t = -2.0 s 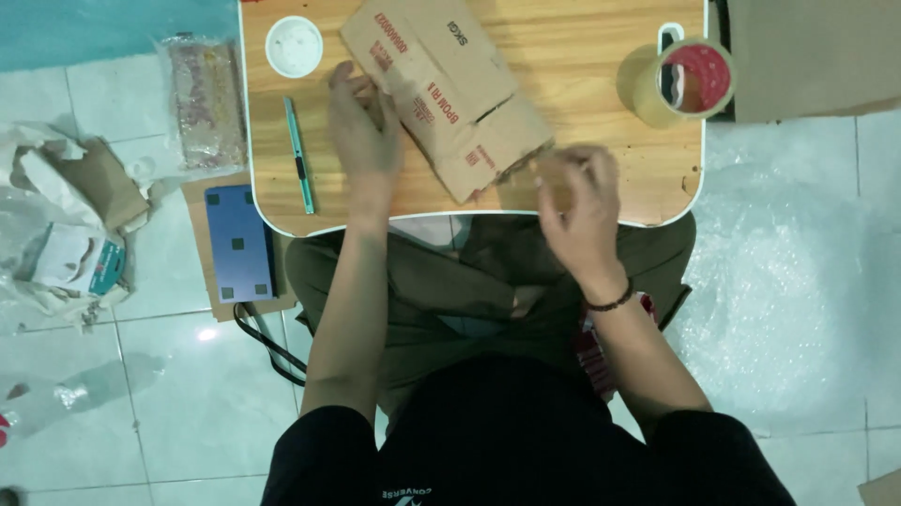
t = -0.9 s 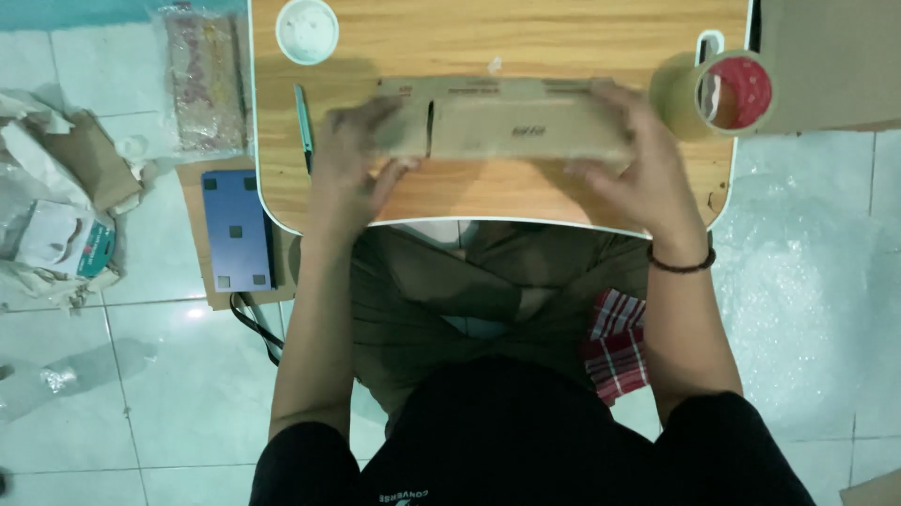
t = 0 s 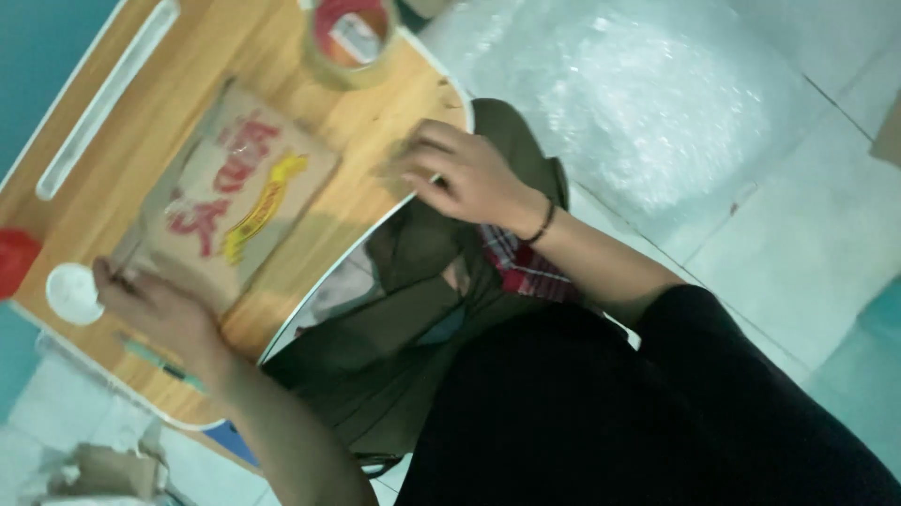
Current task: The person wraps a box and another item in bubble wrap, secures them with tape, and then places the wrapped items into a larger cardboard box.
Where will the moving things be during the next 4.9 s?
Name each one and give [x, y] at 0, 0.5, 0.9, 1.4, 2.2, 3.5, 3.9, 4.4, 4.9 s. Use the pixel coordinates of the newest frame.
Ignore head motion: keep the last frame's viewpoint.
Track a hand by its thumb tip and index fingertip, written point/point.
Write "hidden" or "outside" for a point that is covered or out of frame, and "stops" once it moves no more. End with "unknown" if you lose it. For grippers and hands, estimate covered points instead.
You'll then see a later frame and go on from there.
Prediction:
flat brown printed cardboard box: [232, 200] [241, 223] [241, 223] [241, 223] [241, 223] [241, 223] [241, 223] [217, 189] [218, 89]
clear bubble wrap sheet: [648, 105] [648, 105] [670, 146] [661, 140] [781, 102] [418, 163] [139, 277] [124, 266] [133, 267]
left hand: [133, 275]/[105, 263] [106, 298]/[98, 272] [107, 341]/[63, 319] [403, 337]/[404, 331] [433, 322]/[436, 313] [330, 307]/[305, 294] [144, 450]/[29, 502] [116, 428]/[73, 424] [119, 436]/[81, 434]
right hand: [407, 174]/[402, 165] [615, 167]/[619, 144] [683, 116]/[658, 119] [607, 166]/[610, 160] [762, 91]/[762, 59] outside outside [232, 81]/[190, 59] [238, 28]/outside

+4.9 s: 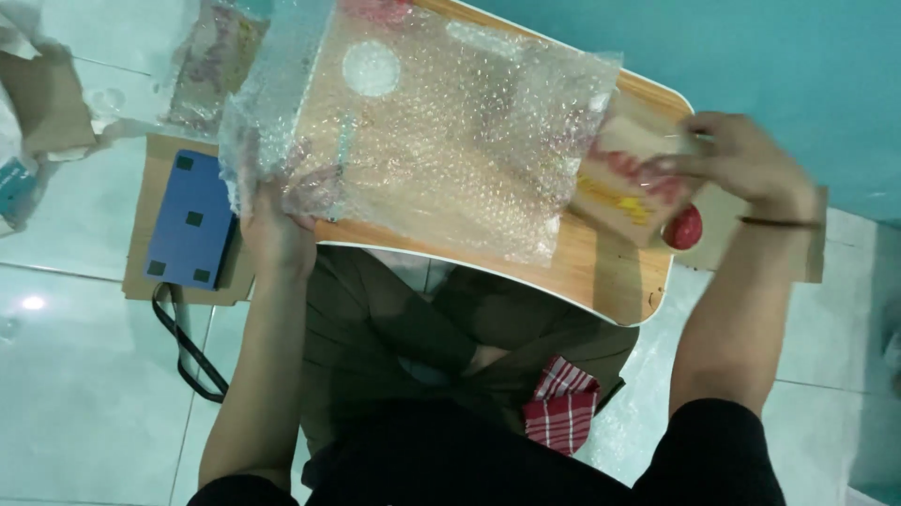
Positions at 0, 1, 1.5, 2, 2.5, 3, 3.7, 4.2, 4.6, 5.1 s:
flat brown printed cardboard box: [619, 166] [530, 135] [548, 139] [552, 149] stops
clear bubble wrap sheet: [422, 126] [496, 140] [496, 140] [496, 140] [500, 143] [482, 134] [477, 133] stops
left hand: [271, 182]/[248, 142] [515, 181]/[492, 145] [534, 192]/[502, 136] [520, 196]/[515, 147] [530, 199]/[520, 150] [528, 196]/[514, 146] [519, 185]/[516, 143] [520, 190]/[518, 145] [520, 191]/[518, 146] [530, 202]/[516, 146]
right hand: [668, 170]/[684, 147] [508, 220]/[519, 210] [635, 244]/[638, 221] [622, 235]/[652, 225] [626, 226]/[642, 218] [610, 208]/[574, 213] [557, 238]/[587, 168] [560, 246]/[580, 162] [560, 250]/[583, 150] [560, 249]/[580, 151]

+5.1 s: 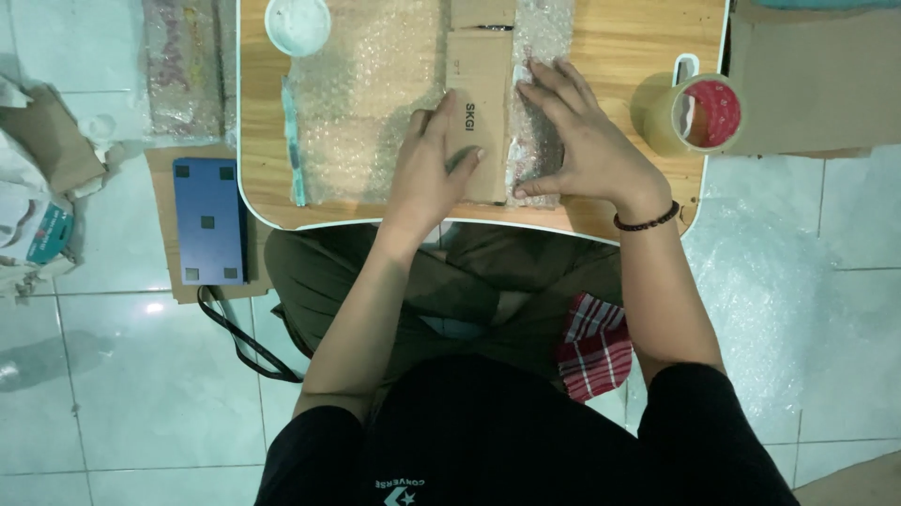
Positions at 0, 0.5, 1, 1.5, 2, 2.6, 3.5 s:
green utility knife: [293, 141] [293, 141] [293, 141] [293, 141] [283, 119] [239, 123] [259, 160]
left hand: [475, 155]/[449, 97] [469, 149]/[444, 98] [353, 118]/[325, 71] [293, 160]/[267, 146] [300, 144]/[277, 146] [259, 156]/[233, 121] [399, 196]/[394, 175]

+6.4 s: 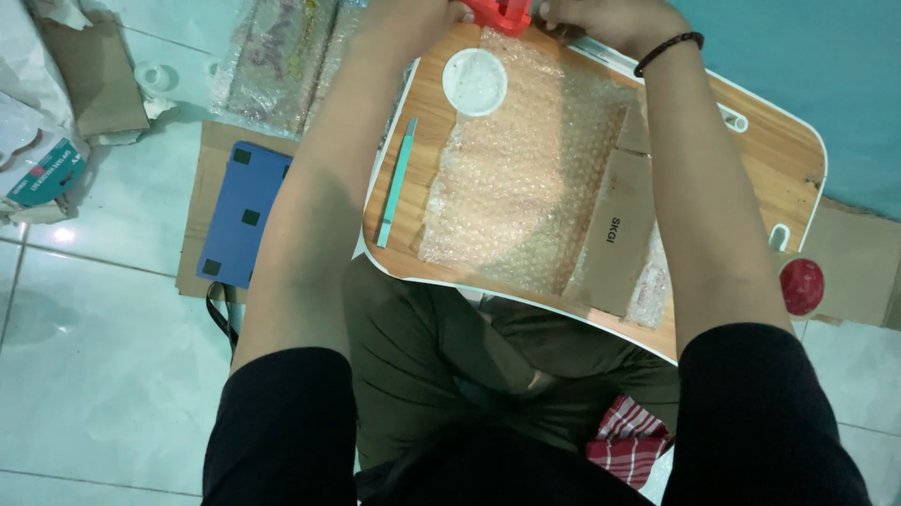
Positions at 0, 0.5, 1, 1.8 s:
right hand: [544, 12]/[539, 18] [535, 31]/[544, 24] [649, 46]/[637, 48] [819, 407]/[744, 300]

